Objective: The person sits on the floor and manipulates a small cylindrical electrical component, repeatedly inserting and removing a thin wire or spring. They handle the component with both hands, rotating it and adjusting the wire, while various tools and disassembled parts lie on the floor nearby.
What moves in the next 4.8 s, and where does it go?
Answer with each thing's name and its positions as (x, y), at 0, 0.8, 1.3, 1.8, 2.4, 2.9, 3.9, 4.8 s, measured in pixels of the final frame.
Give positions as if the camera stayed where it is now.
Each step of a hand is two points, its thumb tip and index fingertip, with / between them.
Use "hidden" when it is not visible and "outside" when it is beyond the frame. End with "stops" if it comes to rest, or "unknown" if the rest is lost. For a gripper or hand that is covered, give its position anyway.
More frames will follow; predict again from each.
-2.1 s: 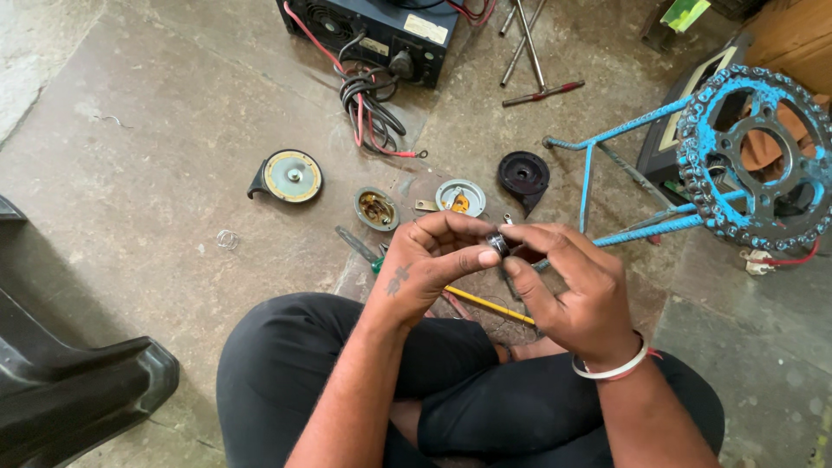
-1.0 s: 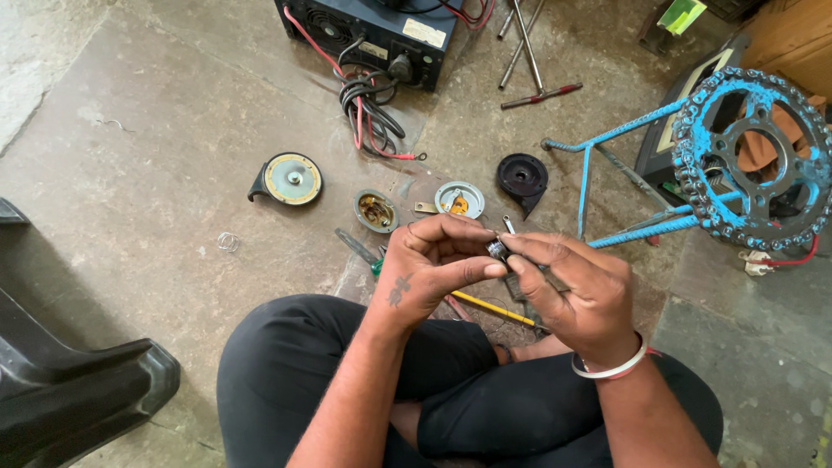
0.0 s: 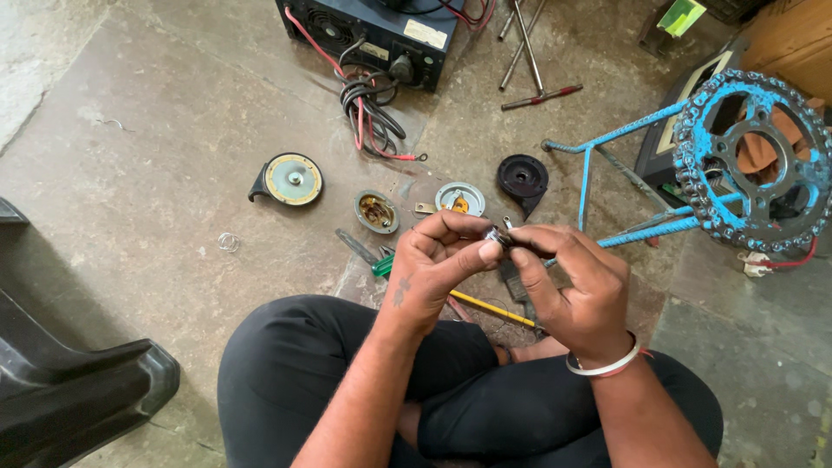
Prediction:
small cylindrical wire-wound coil: (498, 239) (505, 256) (512, 256) (505, 242) (513, 250) (512, 244) (509, 252) (502, 240)
left hand: (488, 248)/(486, 227) (488, 258)/(506, 234) (501, 279)/(504, 234) (496, 264)/(493, 221) (504, 266)/(508, 226) (498, 267)/(496, 216) (498, 267)/(495, 235) (481, 242)/(494, 207)
right hand: (518, 247)/(522, 234) (550, 231)/(548, 229) (537, 228)/(539, 227) (517, 261)/(521, 231) (517, 270)/(532, 246) (520, 264)/(533, 241) (526, 256)/(527, 238) (556, 229)/(554, 219)

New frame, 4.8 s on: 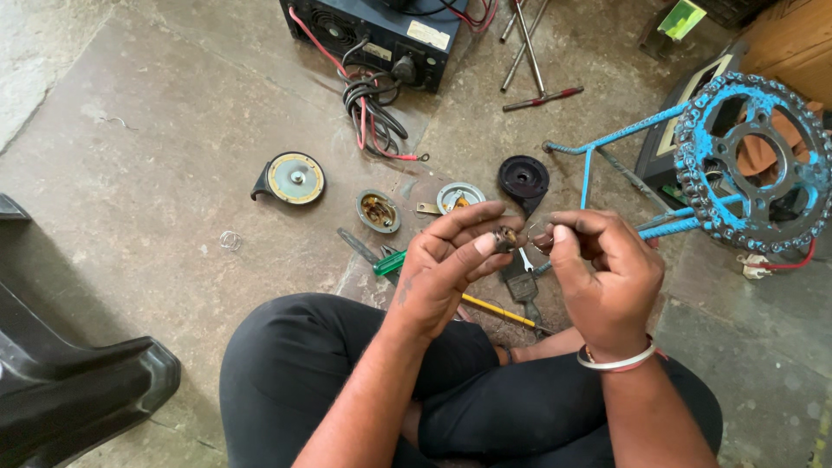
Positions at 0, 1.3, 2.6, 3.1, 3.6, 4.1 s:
left hand: (485, 242)/(498, 207) (488, 237)/(503, 222) (490, 240)/(506, 227) (485, 234)/(505, 223) (501, 251)/(511, 219) (505, 259)/(511, 223)
right hand: (559, 230)/(557, 220) (521, 250)/(526, 233) (522, 249)/(530, 240) (518, 254)/(524, 240) (522, 249)/(528, 234) (524, 252)/(536, 244)

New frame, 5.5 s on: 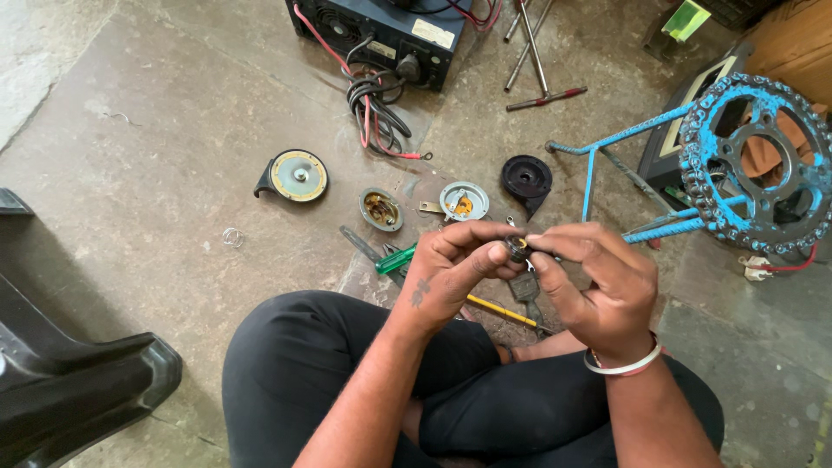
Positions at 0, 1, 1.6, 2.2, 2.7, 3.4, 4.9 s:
left hand: (503, 249)/(515, 231) (501, 246)/(506, 249) (502, 252)/(505, 246) (504, 257)/(505, 246) (502, 266)/(507, 238) (502, 267)/(509, 233) (504, 270)/(502, 243)
right hand: (536, 255)/(542, 239) (530, 254)/(530, 243) (526, 258)/(528, 246) (522, 262)/(531, 250) (513, 279)/(524, 237) (519, 270)/(533, 233) (520, 270)/(524, 238)

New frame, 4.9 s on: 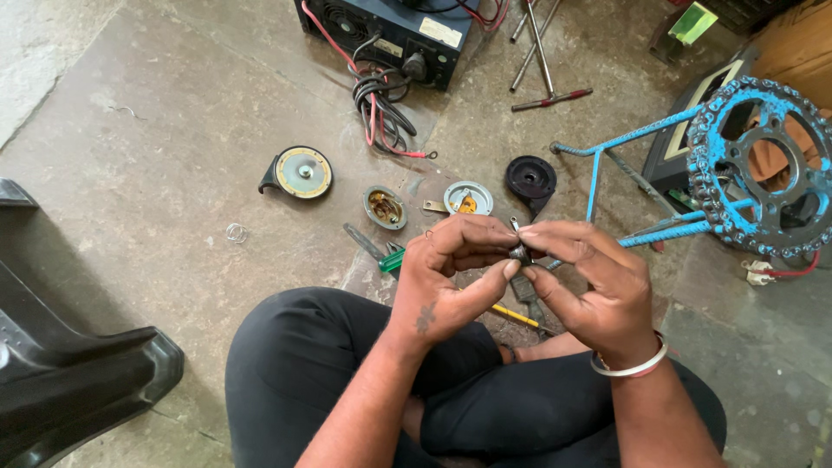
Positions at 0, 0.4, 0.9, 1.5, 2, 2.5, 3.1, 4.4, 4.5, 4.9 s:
small cylindrical wire-wound coil: (517, 252) (515, 257) (520, 246) (506, 247) (533, 232) (524, 233) stops
left hand: (510, 269)/(508, 241) (505, 268)/(506, 243) (502, 253)/(505, 230) (491, 236)/(494, 219) (486, 230)/(496, 229) (502, 247)/(505, 222) (518, 255)/(508, 225) (507, 242)/(502, 224) (510, 245)/(504, 226) (511, 250)/(505, 233)
right hand: (526, 269)/(530, 237) (525, 270)/(527, 240) (533, 262)/(532, 232) (501, 269)/(506, 230) (534, 244)/(533, 216) (540, 246)/(528, 216) (538, 244)/(525, 223) (528, 253)/(536, 218) (527, 253)/(535, 220) (526, 255)/(532, 230)

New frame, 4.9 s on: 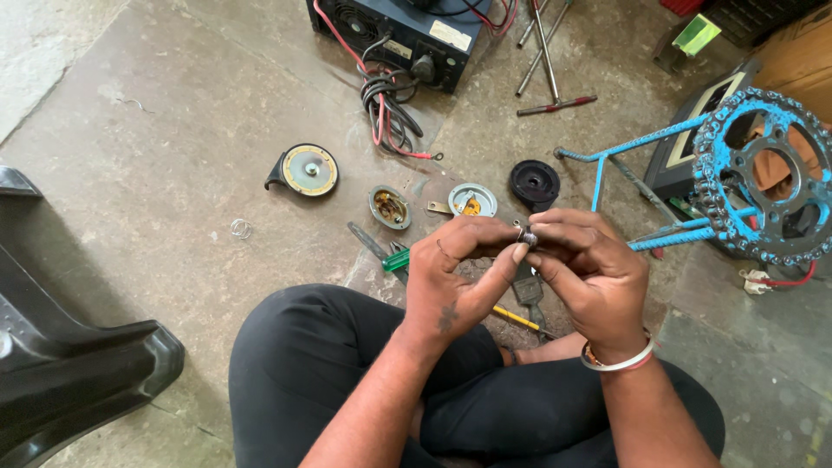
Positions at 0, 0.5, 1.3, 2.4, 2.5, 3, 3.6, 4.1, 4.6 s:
small cylindrical wire-wound coil: (528, 238) (526, 240) (523, 235) (519, 233) (520, 231) (538, 224) (523, 234) (519, 236) (514, 238)
left hand: (517, 251)/(512, 234) (519, 253)/(513, 241) (508, 240)/(505, 238) (500, 236)/(493, 231) (500, 236)/(491, 233) (504, 253)/(499, 250) (467, 219)/(480, 216) (508, 244)/(507, 220) (509, 246)/(505, 220)
right hand: (531, 256)/(538, 232) (533, 261)/(535, 231) (536, 256)/(536, 230) (529, 255)/(533, 222) (530, 252)/(536, 218) (537, 242)/(542, 208) (525, 251)/(531, 214) (522, 254)/(526, 220) (518, 253)/(520, 224)

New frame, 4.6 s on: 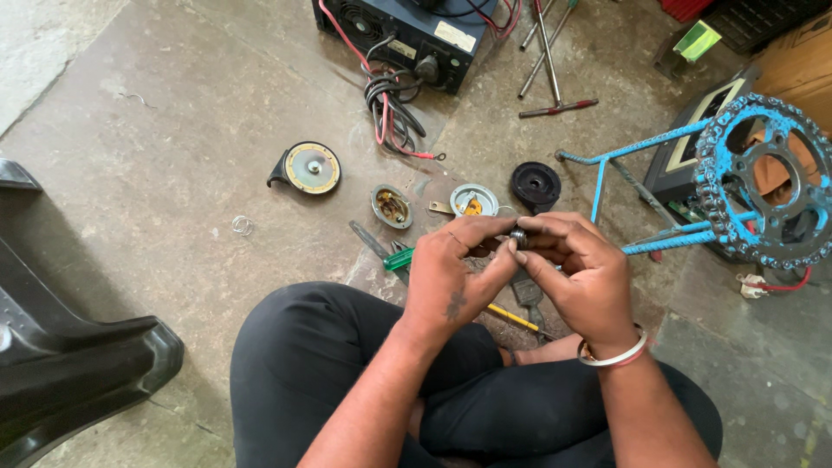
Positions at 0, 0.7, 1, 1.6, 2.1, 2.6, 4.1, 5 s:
small cylindrical wire-wound coil: (517, 239) (534, 235) (536, 232) (534, 233) (522, 237) (580, 248) (488, 237) (489, 239)
left hand: (512, 247)/(509, 221) (501, 244)/(495, 236) (487, 232)/(495, 233) (480, 223)/(480, 223) (515, 243)/(510, 225) (556, 253)/(553, 245) (475, 257)/(466, 219) (478, 239)/(469, 226)
right hand: (521, 255)/(523, 225) (530, 254)/(541, 220) (534, 251)/(542, 218) (535, 252)/(534, 219) (526, 253)/(528, 222) (574, 258)/(576, 234) (499, 249)/(489, 222) (508, 245)/(498, 220)

